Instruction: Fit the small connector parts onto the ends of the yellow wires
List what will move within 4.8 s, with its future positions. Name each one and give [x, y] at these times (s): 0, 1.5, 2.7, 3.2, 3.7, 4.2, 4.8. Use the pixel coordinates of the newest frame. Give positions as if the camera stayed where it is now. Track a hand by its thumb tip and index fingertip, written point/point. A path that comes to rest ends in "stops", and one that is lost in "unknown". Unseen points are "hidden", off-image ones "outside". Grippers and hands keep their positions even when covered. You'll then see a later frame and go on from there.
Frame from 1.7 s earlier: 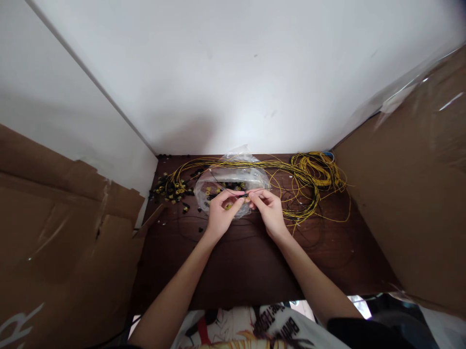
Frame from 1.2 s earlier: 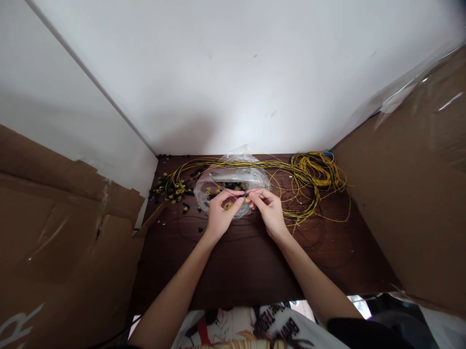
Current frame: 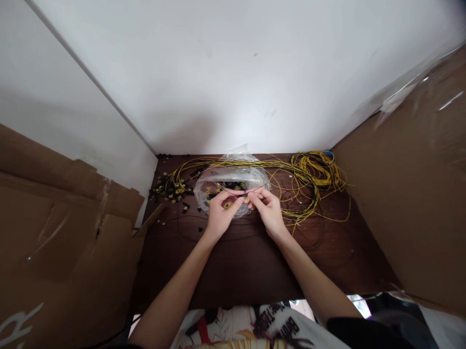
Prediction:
small black connector part: [245, 195] [245, 195] [245, 195] [245, 195] [241, 192] [237, 189] [241, 192]
small yellow connector part: [247, 200] [250, 198] [250, 197] [249, 198] [247, 200] [240, 207] [245, 196]
left hand: [243, 199]/[245, 195] [244, 199]/[246, 194] [244, 199]/[245, 195] [244, 199]/[246, 194] [239, 195]/[242, 189] [235, 192]/[237, 185] [241, 197]/[242, 192]
right hand: [249, 193]/[248, 195] [253, 191]/[251, 194] [253, 191]/[251, 193] [253, 191]/[251, 194] [250, 194]/[248, 197] [244, 208]/[242, 203] [248, 198]/[249, 192]

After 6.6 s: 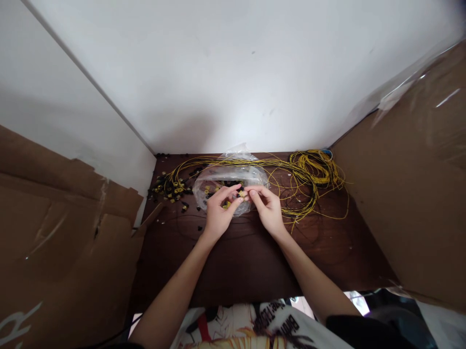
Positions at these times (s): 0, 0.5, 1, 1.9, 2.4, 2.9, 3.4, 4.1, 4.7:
small yellow connector part: [243, 195] [245, 196] [245, 198] [235, 188] hidden hidden hidden hidden hidden
left hand: [242, 198]/[243, 187] [241, 199]/[244, 192] [234, 194]/[228, 191] [219, 186]/[221, 181] [226, 193]/[230, 189] [226, 194]/[230, 189] [228, 196]/[234, 191] [223, 192]/[228, 187] [218, 189]/[225, 184]
right hand: [251, 191]/[244, 190] [250, 192]/[244, 191] [251, 192]/[245, 191] [240, 188]/[233, 188] [237, 194]/[234, 195] [235, 196]/[236, 197] [237, 196]/[232, 194] [239, 196]/[229, 192] [236, 198]/[226, 197]

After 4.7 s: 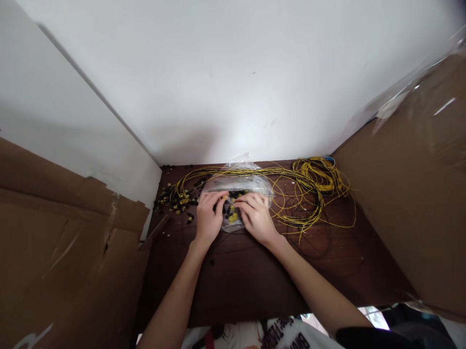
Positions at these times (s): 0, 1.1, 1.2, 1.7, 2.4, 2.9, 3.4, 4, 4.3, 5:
left hand: [224, 199]/[230, 194] [220, 196]/[224, 193] [218, 196]/[223, 193] [218, 198]/[225, 196] [221, 199]/[227, 197] [222, 199]/[227, 192] [232, 202]/[234, 199] [238, 206]/[239, 201] stops
right hand: [242, 209]/[232, 207] [234, 216]/[225, 208] [233, 217]/[225, 205] [229, 220]/[225, 206] [232, 216]/[226, 209] [241, 207]/[233, 207] [244, 204]/[242, 201] stops

